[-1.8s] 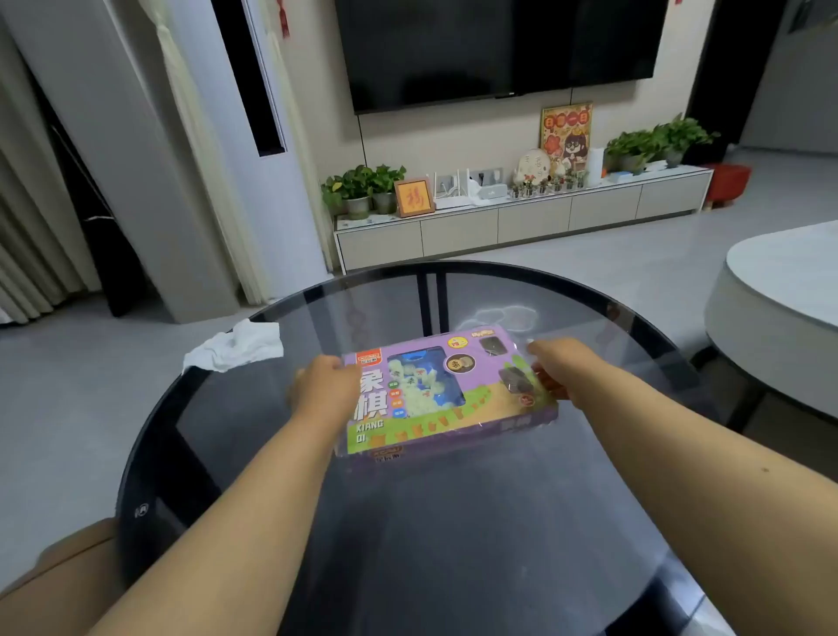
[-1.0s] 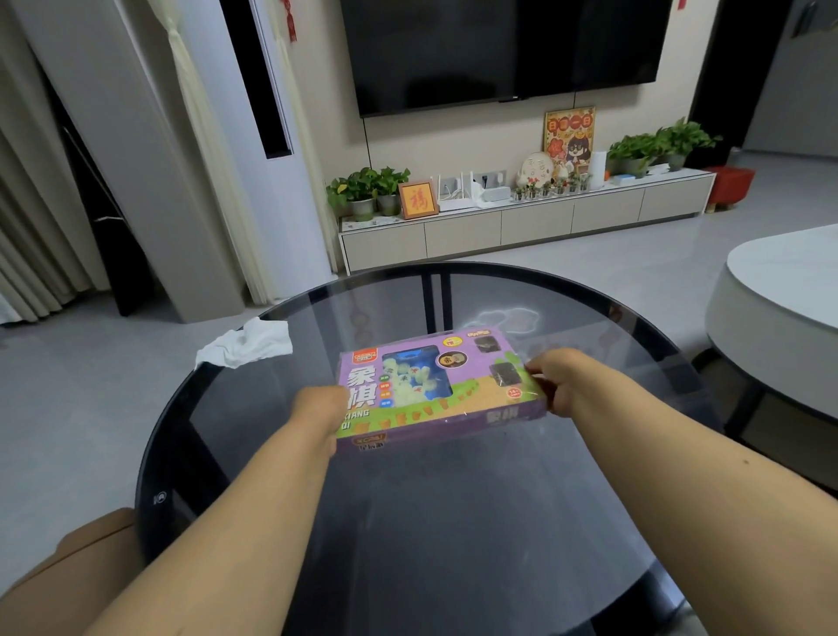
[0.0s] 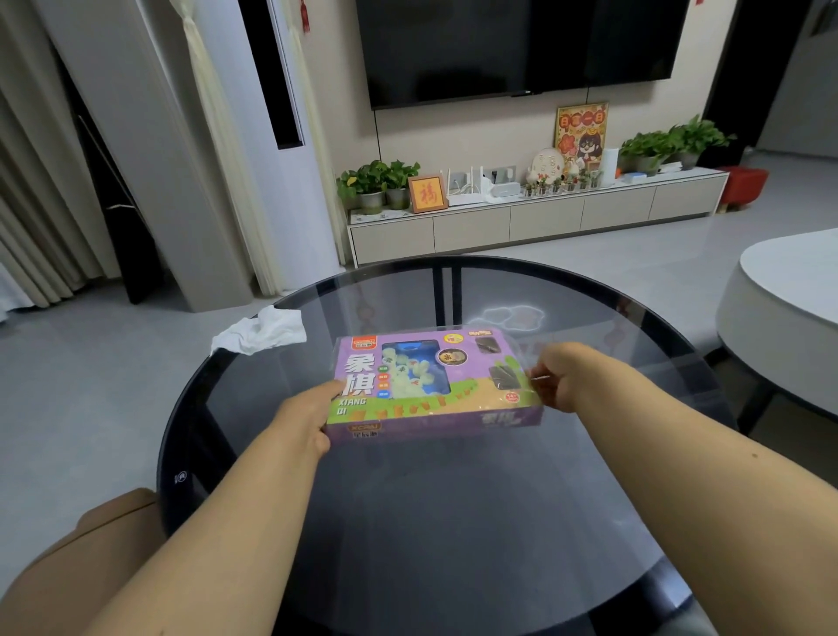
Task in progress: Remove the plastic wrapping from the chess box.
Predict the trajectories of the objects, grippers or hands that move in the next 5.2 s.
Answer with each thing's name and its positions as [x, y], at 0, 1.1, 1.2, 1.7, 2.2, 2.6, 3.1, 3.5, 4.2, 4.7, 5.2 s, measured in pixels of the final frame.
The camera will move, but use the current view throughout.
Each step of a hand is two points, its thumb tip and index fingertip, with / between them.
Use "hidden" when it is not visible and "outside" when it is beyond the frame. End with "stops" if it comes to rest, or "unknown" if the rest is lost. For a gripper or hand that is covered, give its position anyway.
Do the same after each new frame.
purple cardboard chess box: [432, 382] [429, 380] [429, 380] [428, 372] [450, 366] [448, 370] [454, 388] [455, 395] [433, 397] stops
clear plastic wrapping: [432, 382] [429, 379] [427, 379] [417, 373] [388, 386] [379, 405] [297, 365] [280, 327] [375, 356] [356, 351] [261, 291]
blue case of chess pieces: [414, 368] [411, 371] [410, 369] [409, 362] [433, 356] [431, 361] [432, 381] [432, 385] stops
metal wire puzzle: [487, 345] [486, 346] [486, 344] [491, 335] [515, 331] [512, 337] [507, 347] [506, 355] hidden hidden [499, 353]
metal wire puzzle: [504, 376] [503, 378] [503, 376] [503, 374] [523, 373] [519, 375] [526, 385] [526, 393] hidden hidden hidden
left hand: [350, 383]/[352, 392] [348, 386]/[352, 394] [346, 384]/[351, 393] [330, 380]/[341, 391] [255, 358]/[283, 404] [307, 399]/[307, 401] [215, 314]/[220, 311] [215, 248]/[214, 241] [334, 223]/[348, 211] [344, 339]/[348, 339] [263, 316]/[259, 313]
right hand: [542, 380]/[530, 373] [481, 350]/[505, 369] [477, 344]/[499, 369] [498, 348]/[501, 360] [519, 344]/[523, 353] [517, 348]/[522, 357] [517, 355]/[527, 366] [526, 351]/[538, 366] [385, 291]/[377, 303] [398, 304]/[404, 310] [382, 307]/[391, 303]

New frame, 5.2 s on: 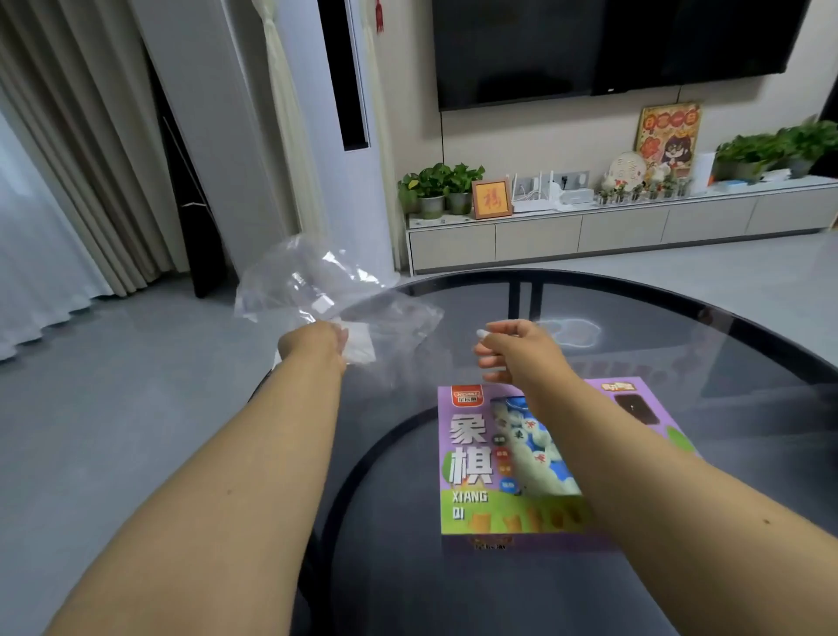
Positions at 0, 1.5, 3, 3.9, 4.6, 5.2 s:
purple cardboard chess box: [543, 459] [543, 459] [545, 469] [534, 463] [535, 462] [522, 432]
clear plastic wrapping: [335, 306] [350, 342] [354, 360] stops
blue case of chess pieces: [532, 447] [532, 447] [508, 451] [498, 443] [496, 444] [496, 412]
metal wire puzzle: [635, 409] [635, 409] [631, 423] [617, 412] [620, 418] [627, 397]
metal wire puzzle: hidden hidden [655, 479] [642, 462] [642, 471] [637, 454]
left hand: [334, 333]/[329, 327] [350, 355]/[346, 335] [412, 476]/[439, 484] [404, 479]/[430, 482] [407, 472]/[431, 475] [423, 465]/[426, 444]
right hand: [477, 334]/[485, 328] [504, 350]/[504, 355] [645, 436]/[651, 456] [627, 417]/[662, 446] [639, 437]/[645, 450] [624, 430]/[633, 434]

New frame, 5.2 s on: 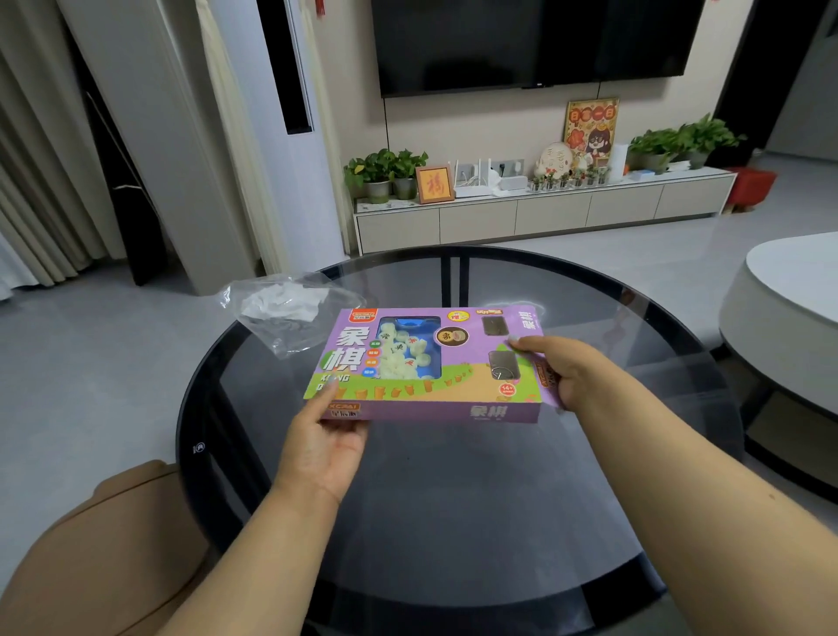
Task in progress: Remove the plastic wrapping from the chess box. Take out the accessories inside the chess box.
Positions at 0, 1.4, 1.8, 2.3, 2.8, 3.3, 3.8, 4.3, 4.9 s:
purple cardboard chess box: [427, 359] [428, 351] [450, 333] [457, 328] [462, 311] [460, 304] [458, 303] stops
clear plastic insert tray: hidden [481, 422] [478, 418] [469, 408] [467, 405] [464, 403] [460, 400] [460, 399] [451, 401]
blue case of chess pieces: [409, 348] [416, 332] [442, 313] [462, 387] [461, 375] stops
metal wire puzzle: [495, 325] [525, 388] [521, 397] [500, 407] [494, 423] [488, 425] [483, 426] [478, 434] [473, 429]
metal wire puzzle: [504, 366] [461, 420] [448, 415] [431, 414] [422, 422] [415, 425] [407, 423] [401, 421] [396, 416]
left hand: [348, 382]/[353, 371] [365, 358]/[376, 360] [402, 344]/[428, 360] [422, 429]/[441, 410] [409, 438]/[439, 409] [402, 439]/[437, 413] [397, 436]/[432, 413] [393, 450]/[428, 421] [389, 447]/[424, 420]
right hand: [500, 354]/[508, 357] [527, 344]/[519, 367] [518, 351]/[503, 359] [515, 349]/[506, 353] [503, 320]/[504, 334] [512, 319]/[519, 325] [501, 324]/[512, 335] [513, 309]/[521, 324] [518, 323]/[519, 325]

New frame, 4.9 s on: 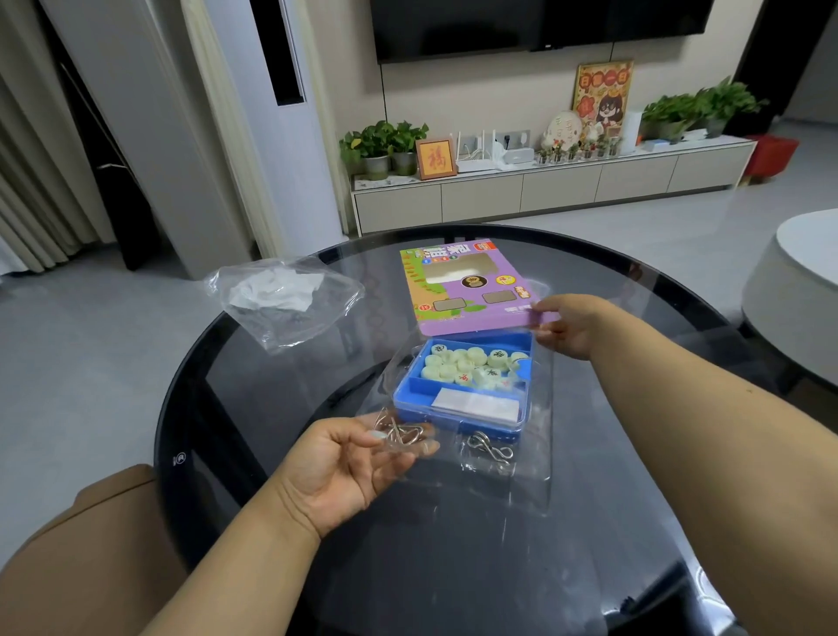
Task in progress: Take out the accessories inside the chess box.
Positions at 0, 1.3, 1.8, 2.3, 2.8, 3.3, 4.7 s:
purple cardboard chess box: [467, 283] [503, 269] [528, 256] [529, 245] stops
clear plastic insert tray: [462, 410] [453, 431] [433, 380] [444, 354] [458, 360] [448, 361] [455, 356]
blue case of chess pieces: [467, 379] [469, 398] [436, 353] [442, 331] [451, 339] [441, 340] [447, 335]
metal wire puzzle: [490, 449] [461, 489] [456, 410] [475, 381] [493, 389] [479, 393] [608, 290]
metal wire puzzle: [398, 429] [372, 445] [380, 395] [408, 377] [423, 395] [420, 403] [425, 393]
left hand: [391, 471]/[431, 430] [360, 477]/[410, 432] [366, 436]/[400, 404] [400, 407]/[424, 385] [404, 382]/[430, 381] stops
right hand: [533, 312]/[534, 314] [485, 290]/[499, 298] [525, 276]/[523, 273] [527, 274]/[526, 264] [470, 317]/[499, 337] [470, 401]/[474, 386] [585, 302]/[598, 292]

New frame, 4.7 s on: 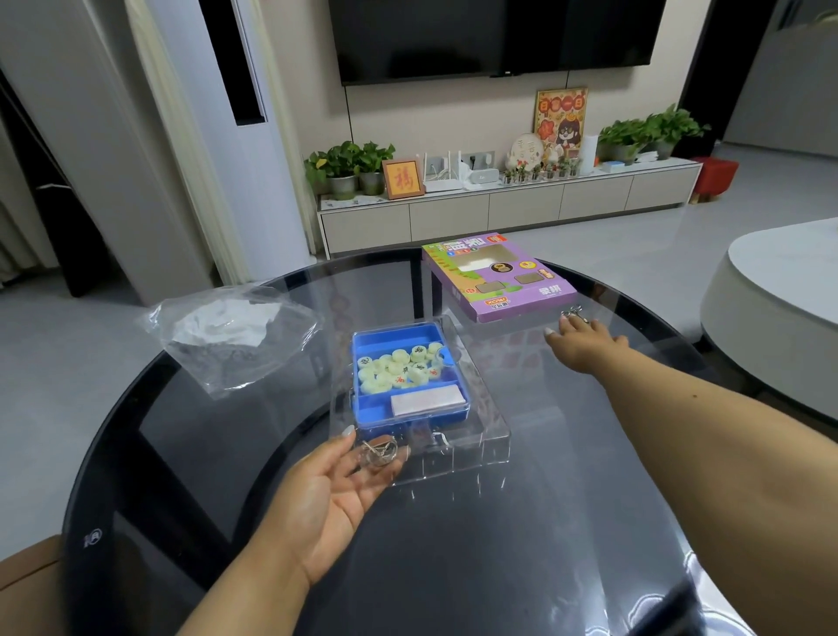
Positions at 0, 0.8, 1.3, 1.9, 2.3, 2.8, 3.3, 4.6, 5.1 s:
clear plastic insert tray: [416, 399] [408, 408] [414, 412] [421, 404] [423, 400] [425, 411] [417, 418] [433, 414] [433, 414]
blue case of chess pieces: [407, 375] [404, 378] [401, 378] [410, 376] [411, 374] [413, 375] [408, 364] [350, 402] [340, 402]
metal wire puzzle: [378, 452] [379, 456] [416, 409] [565, 333] [575, 321] stops
left hand: [361, 432]/[385, 424] [345, 424]/[381, 425] [346, 425]/[384, 425] [349, 421]/[383, 421] [350, 418]/[383, 418] [365, 421]/[386, 432] [359, 417]/[380, 438] [315, 414]/[331, 403] [305, 415]/[322, 401]
right hand: [553, 329]/[565, 317] [361, 474]/[375, 459] [406, 392]/[406, 389] [571, 357]/[559, 350] [554, 335]/[553, 325] [429, 360]/[469, 376] [411, 347]/[457, 343] [408, 381]/[440, 378] [409, 386]/[433, 383]

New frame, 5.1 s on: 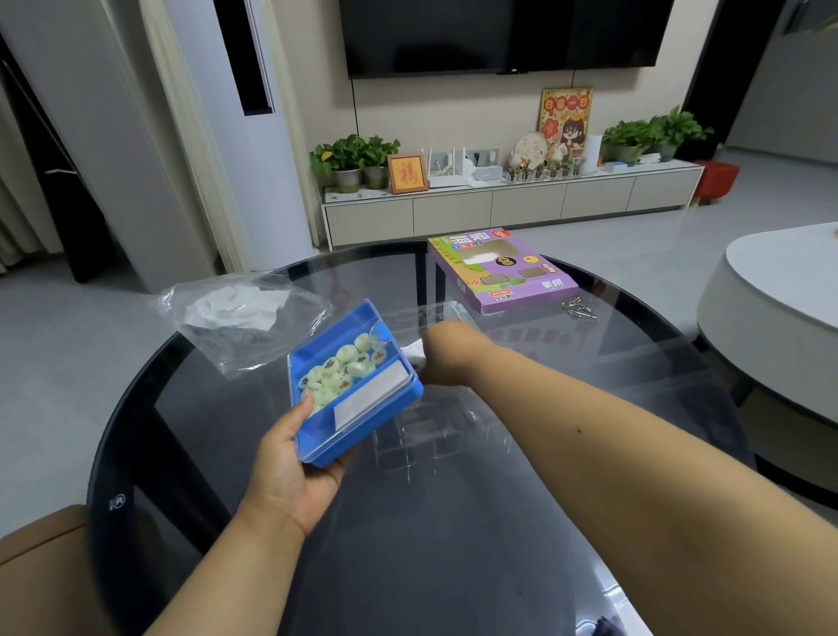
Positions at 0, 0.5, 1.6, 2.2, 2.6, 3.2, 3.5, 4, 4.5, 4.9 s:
clear plastic insert tray: [432, 400] [432, 400] [432, 400] [432, 400] [432, 400] [405, 296] [398, 289] [403, 276] stops
small white printed paper slip: [414, 353] [436, 318] [537, 314] stops
left hand: [320, 392]/[335, 381] [333, 391]/[345, 384] [333, 391]/[344, 381] [332, 389]/[342, 380] [318, 395]/[328, 381] [321, 395]/[335, 379] [317, 394]/[336, 378] [327, 392]/[347, 378] [331, 383]/[355, 376] [335, 392]/[358, 382]
right hand: [416, 370]/[440, 367] [458, 319]/[452, 319] [522, 334]/[525, 327] [527, 334]/[521, 329] [471, 428]/[454, 374] [457, 335]/[437, 332] [451, 323]/[428, 312] [438, 305]/[425, 295] [384, 329]/[400, 343] [395, 349]/[416, 368]

